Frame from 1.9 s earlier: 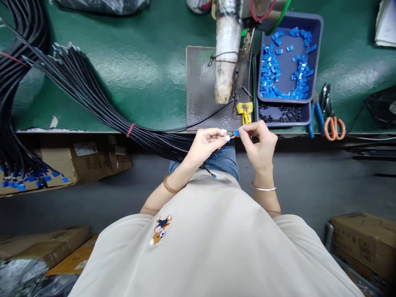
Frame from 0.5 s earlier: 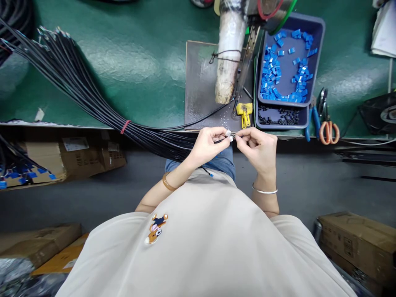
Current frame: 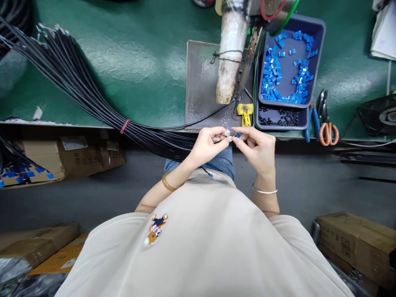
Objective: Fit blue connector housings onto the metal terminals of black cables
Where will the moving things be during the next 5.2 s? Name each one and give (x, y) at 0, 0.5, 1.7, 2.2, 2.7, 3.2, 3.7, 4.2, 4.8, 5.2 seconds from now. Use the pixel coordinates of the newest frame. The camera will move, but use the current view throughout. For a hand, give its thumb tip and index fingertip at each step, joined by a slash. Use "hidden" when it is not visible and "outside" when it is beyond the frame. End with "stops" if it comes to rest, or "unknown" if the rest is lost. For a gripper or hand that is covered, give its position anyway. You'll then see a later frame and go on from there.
black cable: (222, 139) (222, 138) (223, 136) (221, 135) (221, 135) (220, 124) (220, 120) (220, 119) stops
blue connector housing: (238, 134) (241, 132) (240, 131) (237, 132) (235, 131) (235, 120) (235, 115) stops
left hand: (235, 140)/(229, 142) (237, 138)/(233, 138) (237, 137)/(234, 137) (234, 136)/(233, 138) (233, 135)/(231, 138) (234, 122)/(228, 129) (238, 118)/(230, 124) (238, 121)/(229, 124) (240, 117)/(231, 120) (239, 119)/(231, 120)
right hand: (234, 138)/(233, 131) (250, 129)/(247, 131) (249, 131)/(249, 136) (241, 130)/(237, 129) (239, 131)/(236, 128) (245, 128)/(246, 126) (240, 126)/(242, 129) stops

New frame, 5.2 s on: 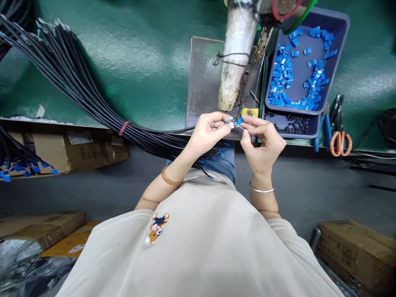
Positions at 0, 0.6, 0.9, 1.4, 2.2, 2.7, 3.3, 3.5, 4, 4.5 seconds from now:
black cable: (223, 123) (223, 125) (223, 124) (223, 124) (222, 126) (229, 133) (227, 129) (228, 127) (228, 128) (225, 150)
blue connector housing: (239, 121) (239, 122) (240, 121) (239, 122) (238, 122) (239, 131) (238, 126) (239, 124) (239, 126) (243, 152)
left hand: (241, 127)/(233, 127) (240, 129)/(233, 127) (241, 128)/(233, 125) (238, 129)/(233, 127) (238, 128)/(231, 129) (231, 135)/(236, 132) (228, 128)/(234, 126) (229, 127)/(234, 125) (228, 129)/(234, 128) (232, 151)/(234, 149)
right hand: (244, 133)/(245, 136) (243, 133)/(244, 136) (244, 132)/(243, 135) (243, 132)/(242, 134) (243, 132)/(243, 135) (243, 132)/(242, 134) (241, 130)/(240, 135) (241, 129)/(240, 133) (240, 131)/(240, 136) (261, 132)/(263, 135)

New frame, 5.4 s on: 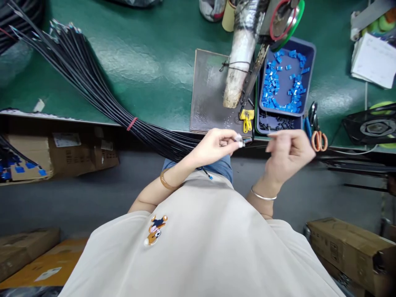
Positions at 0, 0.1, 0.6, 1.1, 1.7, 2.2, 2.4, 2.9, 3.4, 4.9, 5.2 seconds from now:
black cable: (230, 141) (224, 136) (225, 135) (225, 136) (219, 134) (214, 131) (218, 133) (224, 132) (226, 130) (225, 137) (225, 137)
thin metal rod: hidden hidden (257, 99) (256, 99) (281, 91) (278, 82) (274, 83) (272, 85) (255, 100) stops
small black sleeve: hidden hidden hidden hidden hidden hidden hidden hidden (245, 130) (235, 134) (235, 136)
left hand: (244, 148)/(239, 149) (240, 138)/(235, 140) (236, 137)/(232, 139) (236, 136)/(232, 138) (230, 165)/(229, 175) (221, 134)/(215, 134) (225, 137)/(219, 136) (236, 135)/(230, 136) (238, 133)/(229, 136) (233, 139)/(230, 141) (234, 139)/(230, 141)
right hand: (282, 131)/(269, 137) (257, 131)/(252, 135) (239, 134)/(238, 135) (238, 134)/(235, 137) (289, 122)/(285, 128) (281, 124)/(279, 123) (279, 121)/(278, 121) (267, 124)/(267, 125) (249, 130)/(248, 130) (238, 137)/(237, 138) (236, 137)/(236, 137)

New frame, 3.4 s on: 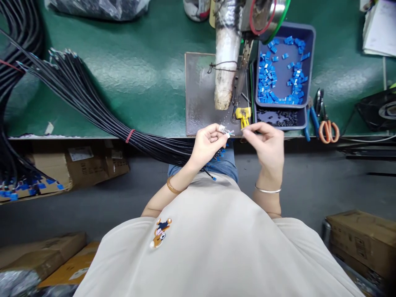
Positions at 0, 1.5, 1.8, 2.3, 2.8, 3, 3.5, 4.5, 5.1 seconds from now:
black cable: (220, 133) (220, 139) (220, 140) (222, 143) (218, 137) (218, 136) (219, 138) stops
small black sleeve: (242, 130) (232, 135) (232, 137) (233, 139) hidden hidden hidden hidden hidden
left hand: (234, 135)/(226, 137) (230, 140)/(227, 143) (231, 141)/(227, 143) (231, 143)/(230, 146) (231, 140)/(226, 140) (231, 138)/(226, 141) (232, 141)/(226, 142) (233, 144)/(229, 145) (232, 140)/(228, 143)
right hand: (245, 129)/(245, 130) (235, 137)/(235, 139) (233, 138)/(233, 138) (236, 140)/(235, 142) (232, 139)/(232, 143) (232, 141)/(229, 142) (236, 139)/(230, 137) (238, 143)/(232, 136) (237, 145)/(232, 136)

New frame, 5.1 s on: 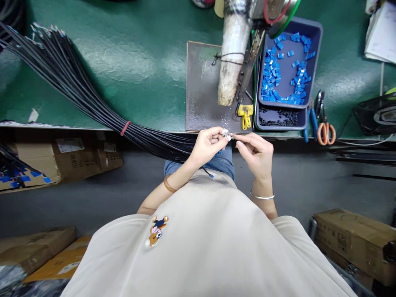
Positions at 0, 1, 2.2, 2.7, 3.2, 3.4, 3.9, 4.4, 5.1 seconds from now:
black cable: (221, 136) (221, 137) (223, 141) (223, 134) (223, 136) (222, 139) (222, 138) (221, 135) (231, 156)
left hand: (233, 138)/(229, 140) (235, 139)/(230, 142) (236, 144)/(231, 145) (236, 134)/(229, 139) (234, 136)/(230, 140) (233, 138)/(233, 139) (229, 144)/(227, 138) (232, 141)/(229, 134) (239, 161)/(238, 164)
right hand: (238, 143)/(233, 134) (238, 142)/(233, 136) (239, 143)/(233, 139) (240, 132)/(240, 130) (237, 132)/(235, 135) (238, 131)/(236, 135) (234, 137)/(235, 135) (233, 139)/(234, 140) (268, 137)/(271, 136)

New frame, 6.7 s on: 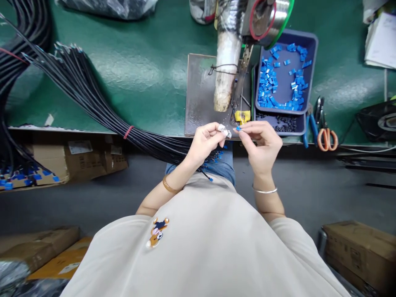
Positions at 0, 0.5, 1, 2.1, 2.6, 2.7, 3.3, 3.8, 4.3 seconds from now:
black cable: (221, 131) (220, 130) (221, 138) (221, 126) (221, 124) stops
blue connector housing: (239, 129) (234, 132) (233, 132) (232, 126) (233, 122) stops
left hand: (230, 132)/(223, 138) (232, 131)/(224, 137) (232, 141)/(228, 143) (233, 127)/(225, 135) (235, 122)/(225, 131) (236, 122)/(225, 131) (234, 122)/(226, 128) stops
right hand: (241, 132)/(242, 134) (239, 136)/(240, 138) (233, 140)/(234, 139) (235, 138)/(235, 140) (236, 134)/(236, 139) stops

